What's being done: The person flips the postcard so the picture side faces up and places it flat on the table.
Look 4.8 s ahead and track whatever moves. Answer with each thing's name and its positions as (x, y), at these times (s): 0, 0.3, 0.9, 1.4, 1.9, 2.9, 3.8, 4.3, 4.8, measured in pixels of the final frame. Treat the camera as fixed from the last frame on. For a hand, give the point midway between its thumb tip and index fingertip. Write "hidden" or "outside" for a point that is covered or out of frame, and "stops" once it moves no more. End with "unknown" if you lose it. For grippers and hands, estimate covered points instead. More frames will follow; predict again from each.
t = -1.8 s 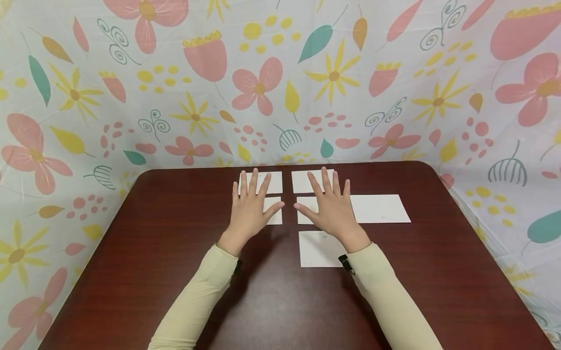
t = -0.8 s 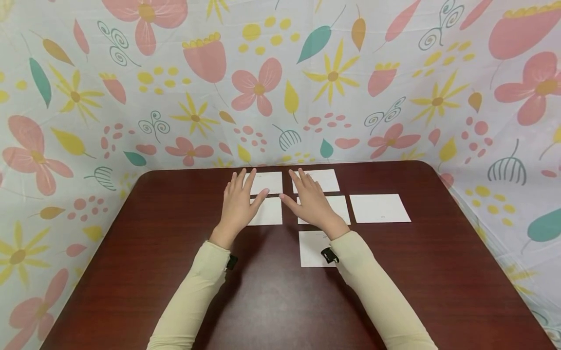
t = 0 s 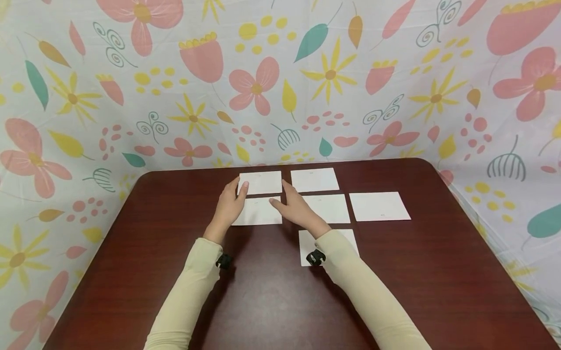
white postcard with pale lettering: (258, 211) (258, 211) (257, 211) (257, 211) (257, 208) (258, 199) (257, 196) (258, 198) (258, 203)
left hand: (252, 179) (248, 183) (244, 198) (246, 200) (244, 201) (243, 197) (239, 190) (244, 195) (247, 199)
right hand: (286, 189) (285, 193) (285, 203) (284, 204) (287, 201) (292, 195) (292, 192) (292, 194) (290, 199)

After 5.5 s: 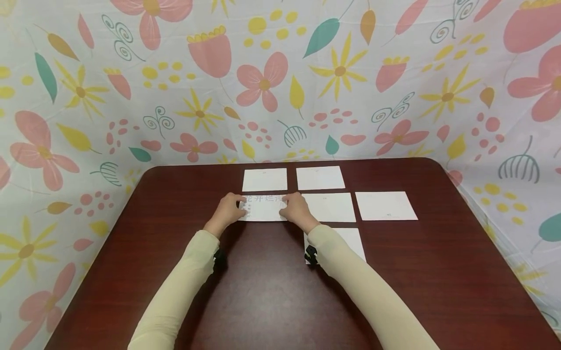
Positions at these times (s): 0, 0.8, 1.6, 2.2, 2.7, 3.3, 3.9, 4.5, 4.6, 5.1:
left hand: (255, 206) (255, 207) (255, 204) (249, 185) (250, 176) (254, 175) (252, 174) (249, 173) (249, 172) (251, 168)
right hand: (292, 205) (293, 208) (292, 202) (293, 180) (291, 174) (291, 177) (291, 175) (293, 171) stops

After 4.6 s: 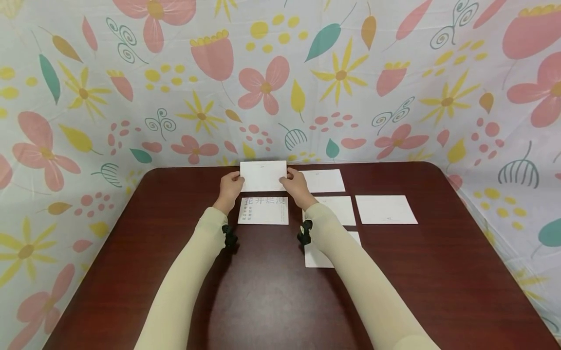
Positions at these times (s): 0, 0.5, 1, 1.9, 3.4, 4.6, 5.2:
left hand: (250, 174) (251, 170) (251, 170) (253, 175) (257, 183) (259, 176) (272, 179)

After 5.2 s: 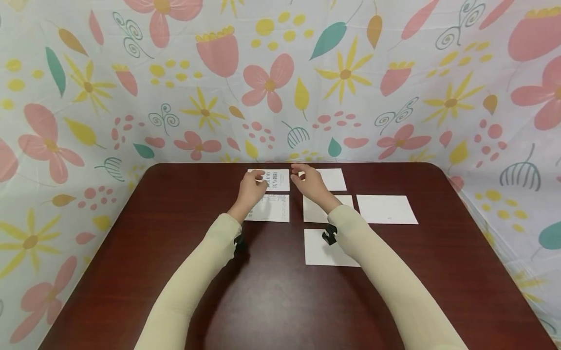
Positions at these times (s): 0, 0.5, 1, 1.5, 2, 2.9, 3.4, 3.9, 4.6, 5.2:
left hand: (274, 177) (289, 192) (305, 213) (313, 229) (316, 236) (319, 239) (318, 238) stops
right hand: (301, 171) (317, 179) (342, 195) (365, 214) (373, 234) (370, 238) (367, 235) stops

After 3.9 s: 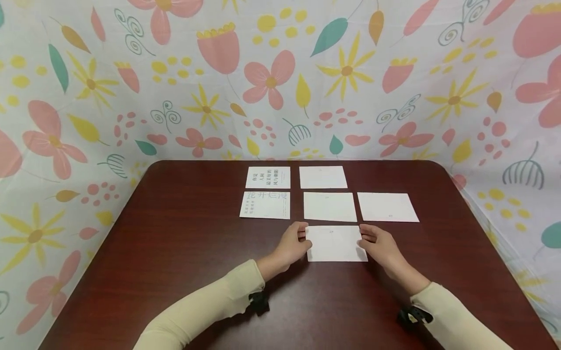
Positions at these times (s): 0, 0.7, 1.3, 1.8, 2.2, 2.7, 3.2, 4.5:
pink postcard with red characters: (336, 243) (336, 241) (336, 236) (336, 230) (336, 226) (335, 229) (335, 233) (336, 242)
left hand: (318, 235) (316, 234) (316, 233) (316, 225) (315, 223) (314, 224) (318, 227) (322, 237)
right hand: (369, 234) (369, 232) (371, 231) (373, 224) (374, 225) (372, 223) (370, 228) (365, 242)

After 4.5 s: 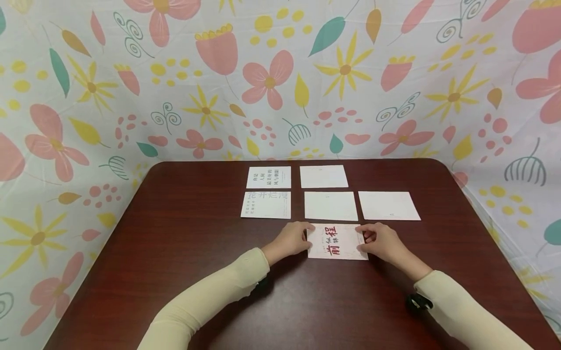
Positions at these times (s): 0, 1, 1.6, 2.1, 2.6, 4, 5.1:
white postcard with two lines of small text: (330, 205) (330, 205) (329, 206) (331, 206) (330, 202) (332, 193) (328, 200)
left hand: (322, 237) (316, 209) (317, 204) (316, 203) (313, 202) (314, 194) (317, 200)
right hand: (366, 240) (361, 207) (359, 205) (362, 204) (366, 199) (368, 192) (361, 198)

